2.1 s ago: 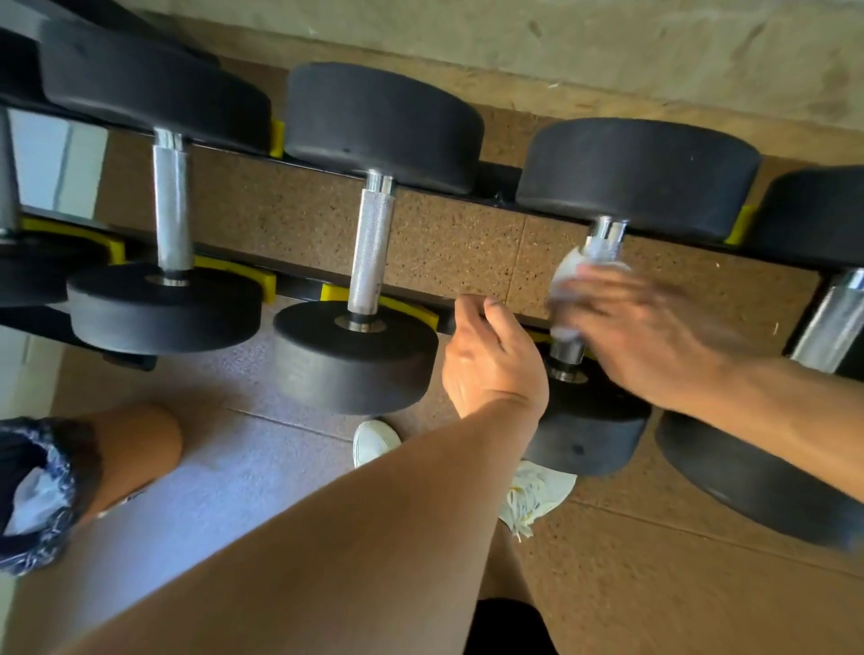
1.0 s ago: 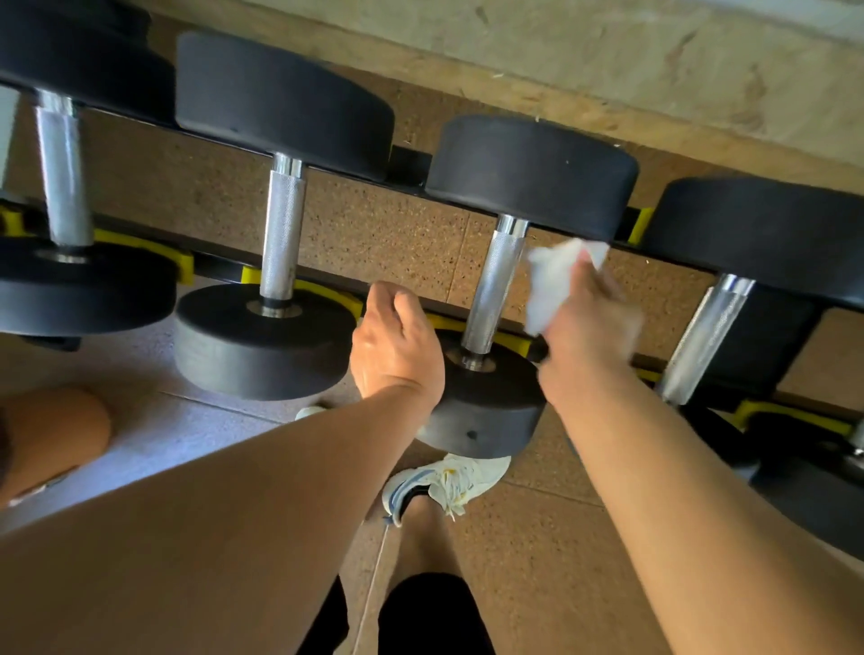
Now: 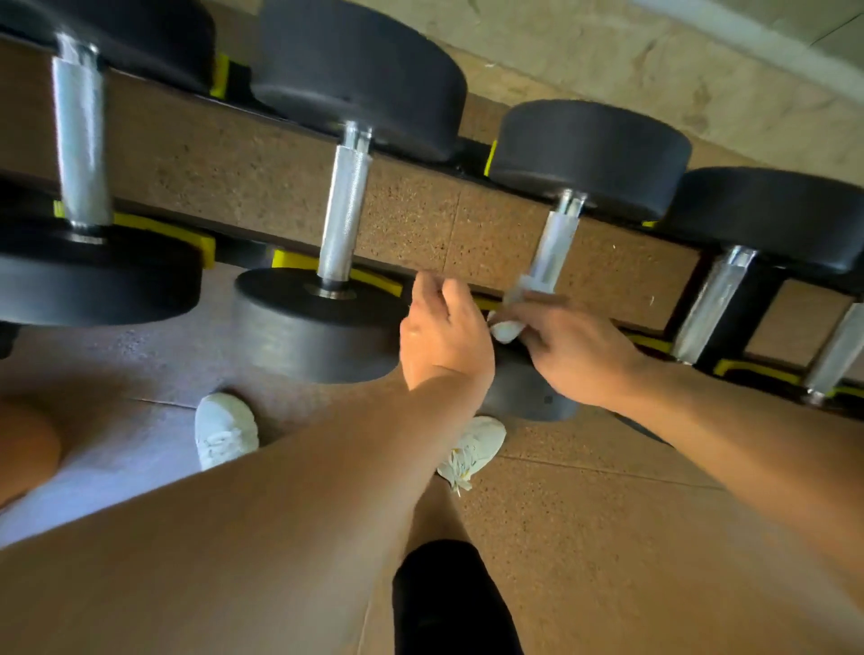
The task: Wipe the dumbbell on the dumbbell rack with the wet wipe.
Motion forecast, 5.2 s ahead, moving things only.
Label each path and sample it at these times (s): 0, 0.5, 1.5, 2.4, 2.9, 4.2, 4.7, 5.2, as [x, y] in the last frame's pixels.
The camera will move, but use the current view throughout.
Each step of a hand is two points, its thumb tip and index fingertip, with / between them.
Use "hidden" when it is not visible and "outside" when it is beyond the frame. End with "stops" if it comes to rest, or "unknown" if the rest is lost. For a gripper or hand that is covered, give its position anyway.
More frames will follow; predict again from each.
white wet wipe: [516, 313] [253, 253] [365, 184] [318, 280] [344, 174] [322, 255] [362, 160] [378, 263]
left hand: [440, 285]/[458, 284] [222, 229]/[243, 247] [346, 143]/[334, 150] [176, 250]/[209, 253] [184, 267]/[206, 259] [181, 239]/[230, 245] [184, 231]/[239, 249] [192, 229]/[237, 255]
right hand: [521, 332]/[489, 328] [278, 216]/[264, 218] [372, 151]/[393, 177] [317, 296]/[292, 300] [345, 217]/[315, 195] [327, 275]/[302, 264] [361, 165]/[366, 168] [393, 248]/[391, 254]

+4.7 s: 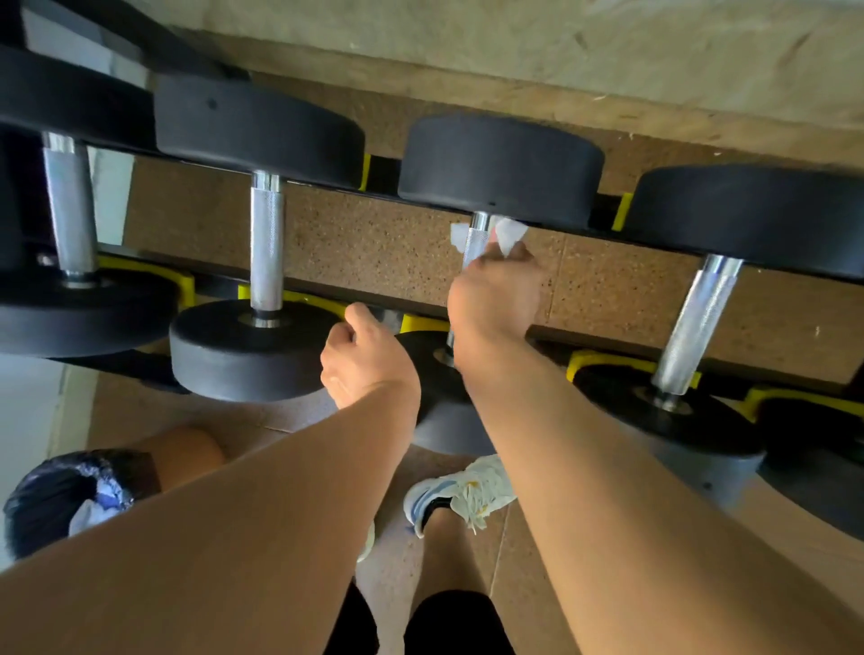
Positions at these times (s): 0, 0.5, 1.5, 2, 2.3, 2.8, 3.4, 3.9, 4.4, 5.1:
white wet wipe: [491, 236] [507, 334] [125, 289] [267, 213] [265, 186] [250, 244] [233, 311] [233, 297] [238, 241] [272, 211]
small crumpled off-white wipe wad: hidden hidden hidden hidden [188, 215] [167, 273] hidden hidden hidden hidden
left hand: [341, 317]/[381, 326] [346, 314]/[380, 331] [90, 249]/[112, 290] [257, 181]/[255, 193] [200, 187]/[205, 196] [161, 247]/[171, 258] [138, 248]/[170, 266] [136, 249]/[170, 270] [131, 251]/[177, 267] [142, 246]/[174, 268]
right hand: [492, 244]/[493, 241] [523, 320]/[519, 324] [113, 258]/[134, 274] [279, 197]/[309, 192] [240, 167]/[258, 176] [234, 293]/[230, 278] [227, 308]/[236, 321] [243, 295]/[242, 303] [240, 242]/[254, 237] [263, 235]/[263, 226]

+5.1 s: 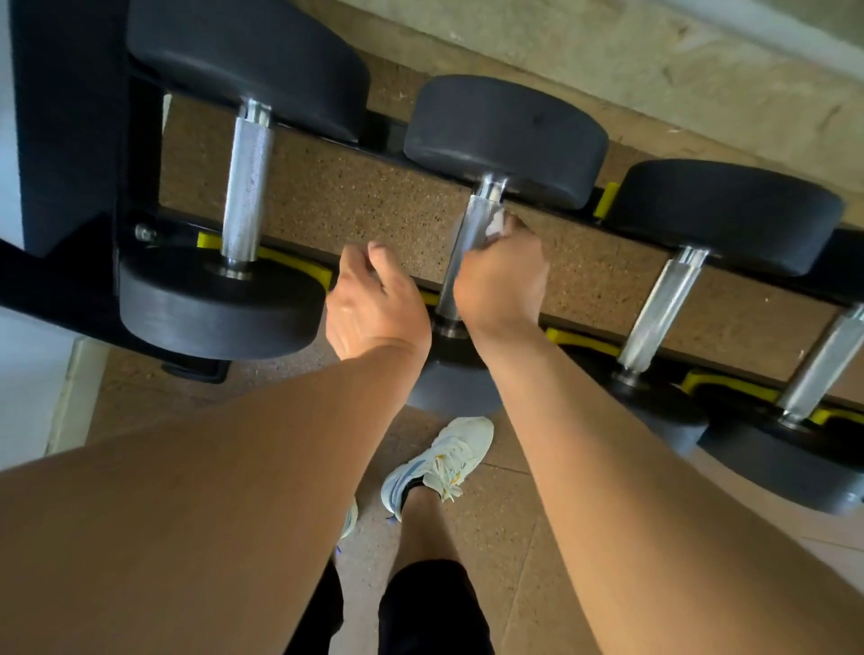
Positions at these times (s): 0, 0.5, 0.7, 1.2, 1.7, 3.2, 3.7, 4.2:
white wet wipe: [495, 223] [500, 262] [472, 208] [454, 238] [411, 308] [176, 171] [146, 178] [250, 262]
left hand: [360, 246]/[384, 272] [361, 244]/[381, 266] [364, 245]/[384, 268] [356, 249]/[383, 271] [181, 207]/[190, 237] [88, 207]/[128, 220] [83, 207]/[129, 222] [92, 205]/[124, 221]
right hand: [483, 247]/[474, 236] [530, 258]/[507, 247] [505, 222]/[489, 178] [493, 269]/[449, 234] [419, 267]/[420, 302] [168, 158]/[169, 159] [141, 138]/[118, 131] [259, 241]/[246, 259]

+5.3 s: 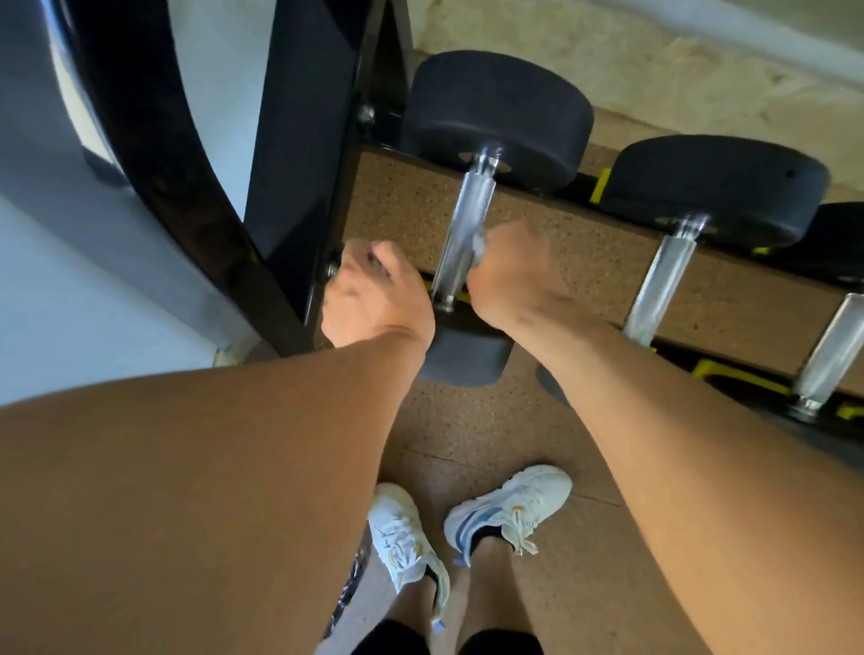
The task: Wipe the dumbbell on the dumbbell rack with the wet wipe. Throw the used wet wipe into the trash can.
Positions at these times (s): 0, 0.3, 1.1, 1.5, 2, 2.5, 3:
white wet wipe: [478, 246] [485, 195] [436, 242] [530, 233] [466, 304] [298, 585] [238, 613]
small crumpled off-white wipe wad: hidden hidden [371, 270] [372, 268] [353, 281] [267, 649] hidden
left hand: [362, 246]/[380, 258] [360, 251]/[375, 258] [359, 251]/[379, 261] [360, 250]/[382, 266] [345, 260]/[366, 278] [247, 628]/[254, 614] [211, 619]/[243, 610]
right hand: [477, 268]/[478, 263] [522, 208]/[492, 179] [460, 265]/[440, 274] [524, 234]/[528, 233] [472, 303]/[474, 317] [314, 578]/[303, 575] [257, 607]/[243, 615]

